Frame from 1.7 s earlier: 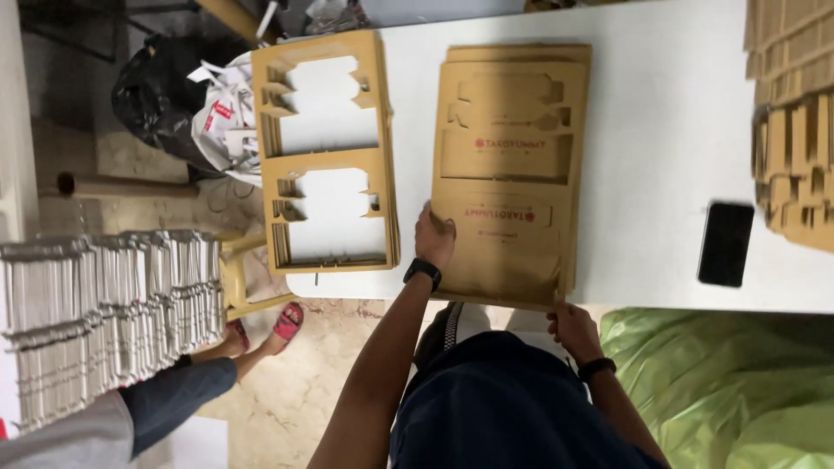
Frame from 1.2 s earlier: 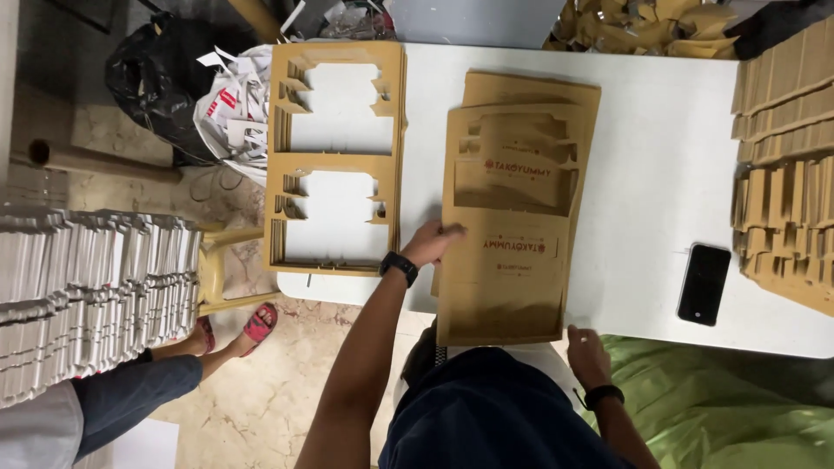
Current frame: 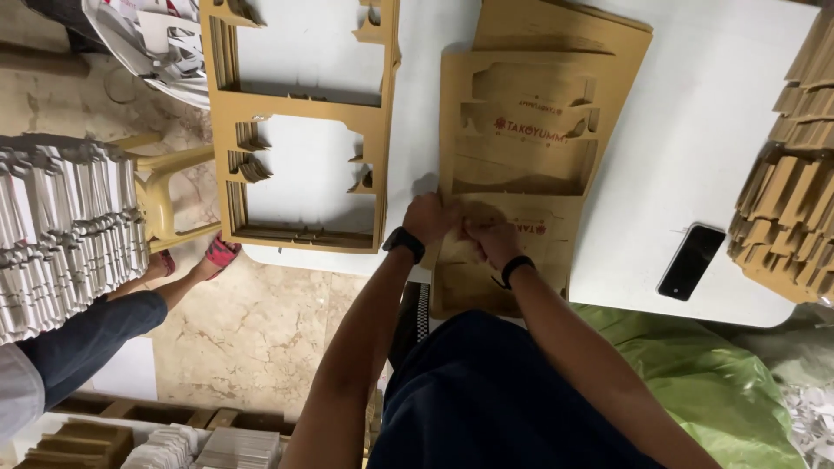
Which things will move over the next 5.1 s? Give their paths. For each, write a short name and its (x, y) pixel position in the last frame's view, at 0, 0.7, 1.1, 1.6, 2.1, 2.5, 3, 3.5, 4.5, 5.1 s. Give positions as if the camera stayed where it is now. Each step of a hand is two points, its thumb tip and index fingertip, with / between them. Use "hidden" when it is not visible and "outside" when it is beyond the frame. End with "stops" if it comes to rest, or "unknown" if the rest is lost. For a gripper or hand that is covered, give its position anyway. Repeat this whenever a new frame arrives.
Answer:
left hand: (465, 204)/(445, 223) (471, 226)/(461, 225) (452, 230)/(431, 218) (437, 246)/(430, 236) (449, 256)/(435, 241) (444, 268)/(429, 250) (447, 264)/(437, 268) (451, 260)/(451, 269) (458, 237)/(441, 237) (461, 239)/(434, 222)
right hand: (466, 224)/(473, 247) (470, 230)/(472, 251) (463, 222)/(469, 248) (454, 253)/(463, 270) (444, 247)/(464, 260) (444, 242)/(462, 264) (446, 244)/(464, 263) (447, 249)/(461, 260) (471, 278)/(484, 289) (463, 229)/(463, 244)

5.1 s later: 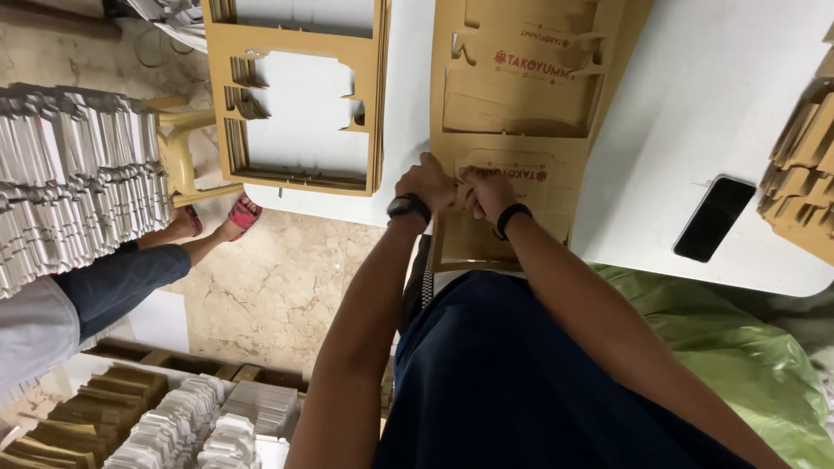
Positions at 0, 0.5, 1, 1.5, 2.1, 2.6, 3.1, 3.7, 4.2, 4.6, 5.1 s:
brown die-cut cardboard frame bundle: (513, 145) (528, 147) (513, 142) (520, 144) (513, 158) (512, 162) (507, 152) (513, 149) (511, 147) (526, 158) (511, 153)
brown Takoyummy box blank bundle: (506, 205) (513, 208) (504, 210) (515, 210) (503, 216) (503, 222) (500, 211) (502, 202) (500, 204) (501, 210) (504, 211)
left hand: (456, 184)/(430, 167) (482, 180)/(478, 156) (449, 189)/(429, 172) (460, 196)/(435, 169) (556, 184)/(482, 147) (565, 186)/(481, 146) (551, 185)/(481, 145) (556, 183)/(485, 142) (559, 186)/(488, 143) (541, 188)/(484, 141) (559, 206)/(506, 151)
right hand: (459, 174)/(459, 190) (463, 187)/(472, 199) (507, 195)/(512, 214) (581, 187)/(596, 175) (570, 179)/(568, 178) (568, 180)/(573, 193) (549, 174)/(574, 190) (552, 175)/(584, 189) (553, 182)/(581, 190) (565, 188)/(568, 172) (561, 217)/(564, 205)

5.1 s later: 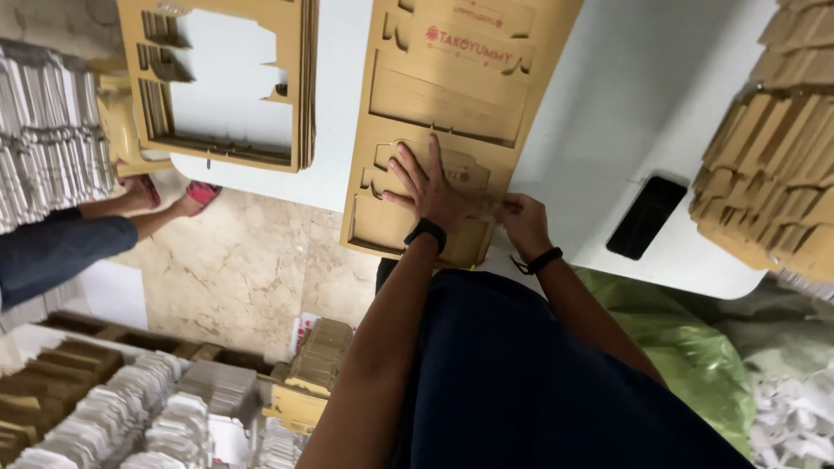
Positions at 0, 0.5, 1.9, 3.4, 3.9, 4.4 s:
left hand: (481, 197)/(427, 136) (490, 199)/(421, 133) (484, 193)/(421, 131) (462, 221)/(462, 152) (475, 187)/(441, 139) (474, 190)/(443, 137)
right hand: (491, 209)/(497, 197) (482, 214)/(495, 208) (467, 226)/(488, 217) (473, 237)/(497, 235) (473, 207)/(475, 223) (493, 203)/(478, 212)

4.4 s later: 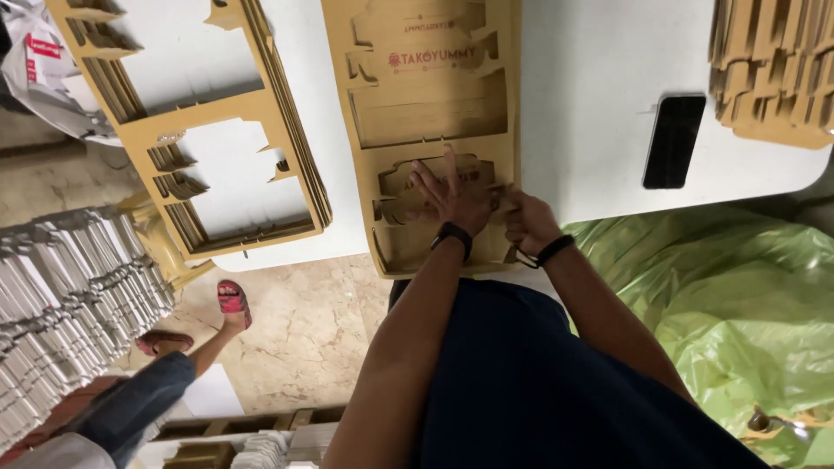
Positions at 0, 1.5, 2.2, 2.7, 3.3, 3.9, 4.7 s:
brown die-cut cardboard frame bundle: (431, 149) (434, 145) (433, 145) (438, 146) (438, 146) (440, 147) (476, 150)
brown Takoyummy box blank bundle: (438, 211) (442, 209) (439, 208) (448, 208) (446, 215) (449, 214) (466, 213)
left hand: (491, 184)/(444, 147) (481, 175)/(436, 152) (468, 176)/(437, 145) (500, 187)/(444, 148) (405, 169)/(383, 141) (394, 185)/(376, 151) (439, 184)/(420, 149)
right hand: (515, 189)/(504, 203) (507, 162)/(498, 182) (498, 158)/(502, 175) (504, 161)/(508, 179) (518, 162)/(505, 165) (505, 157)/(521, 143) (517, 167)/(532, 127)

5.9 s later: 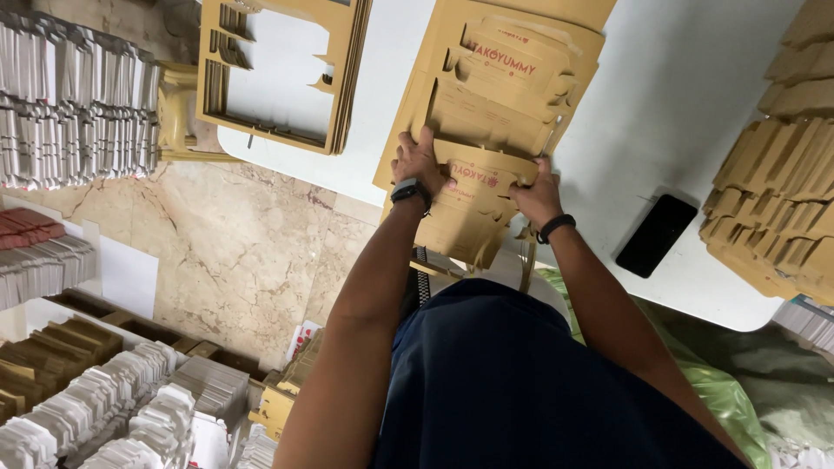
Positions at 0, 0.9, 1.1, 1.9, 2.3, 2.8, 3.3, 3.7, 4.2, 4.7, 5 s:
brown die-cut cardboard frame bundle: (482, 156) (490, 160) (494, 167) (372, 237) (220, 210) (174, 131) outside outside outside (290, 11) outside
left hand: (449, 173)/(430, 144) (448, 173)/(434, 138) (438, 177)/(436, 143) (287, 234)/(279, 191) (148, 219)/(118, 169) (108, 157)/(85, 106) (25, 8)/outside outside outside (241, 22)/outside (236, 15)/outside
right hand: (512, 187)/(528, 165) (523, 201)/(545, 165) (531, 205)/(550, 173) (437, 286)/(474, 252) (299, 258)/(321, 207) (262, 168)/(269, 116) (231, 44)/outside (228, 47)/outside outside (330, 41)/(346, 6) (308, 24)/outside

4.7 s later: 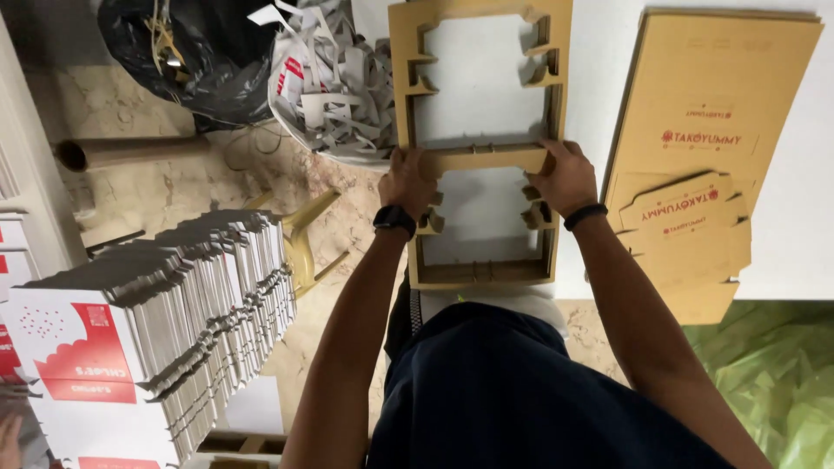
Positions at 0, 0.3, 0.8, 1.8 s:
left hand: (430, 181)/(423, 150) (434, 180)/(417, 135) (391, 247)/(367, 232) (455, 390)/(455, 376)
right hand: (532, 173)/(541, 137) (528, 173)/(550, 128) (685, 246)/(711, 233) (760, 332)/(776, 321)

